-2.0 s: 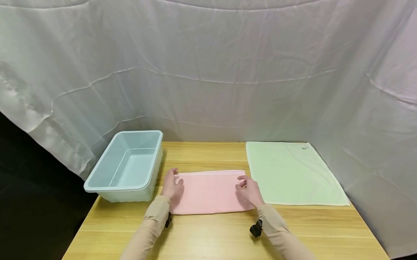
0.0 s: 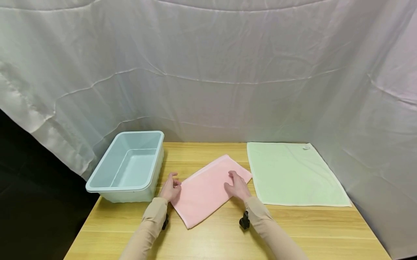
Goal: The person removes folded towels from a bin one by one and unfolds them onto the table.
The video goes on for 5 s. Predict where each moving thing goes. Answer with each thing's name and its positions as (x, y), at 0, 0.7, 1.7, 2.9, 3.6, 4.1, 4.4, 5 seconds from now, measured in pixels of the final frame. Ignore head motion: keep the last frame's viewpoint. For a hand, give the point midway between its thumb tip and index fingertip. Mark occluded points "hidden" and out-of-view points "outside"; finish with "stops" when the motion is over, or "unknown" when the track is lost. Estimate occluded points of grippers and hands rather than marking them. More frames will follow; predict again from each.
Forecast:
left hand: (179, 180) (181, 181) (188, 190) (188, 190) (187, 189) (185, 189) stops
right hand: (228, 178) (225, 181) (226, 177) (201, 186) (198, 191) stops

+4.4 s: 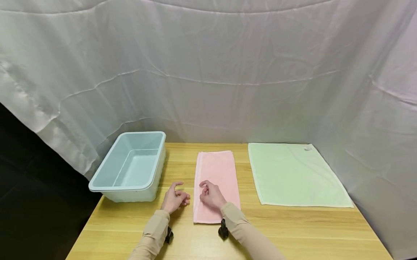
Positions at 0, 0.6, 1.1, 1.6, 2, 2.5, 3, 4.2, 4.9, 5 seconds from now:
pink towel: (216, 185) (216, 185) (216, 185) (217, 185) (216, 185) (217, 185) (216, 186) (209, 189) stops
left hand: (186, 188) (184, 188) (185, 187) (184, 187) (185, 187) (195, 184) (202, 181) (181, 179) (177, 180) (177, 181)
right hand: (202, 192) (200, 192) (202, 189) (201, 192) (202, 192) (208, 187) (219, 183) (238, 183) (252, 189) (252, 189)

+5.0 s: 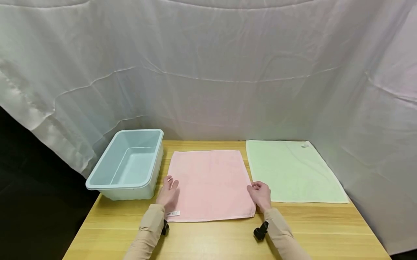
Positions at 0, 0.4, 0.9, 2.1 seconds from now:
left hand: (175, 178) (175, 179) (179, 179) (184, 177)
right hand: (250, 186) (251, 186) (252, 186) (242, 183)

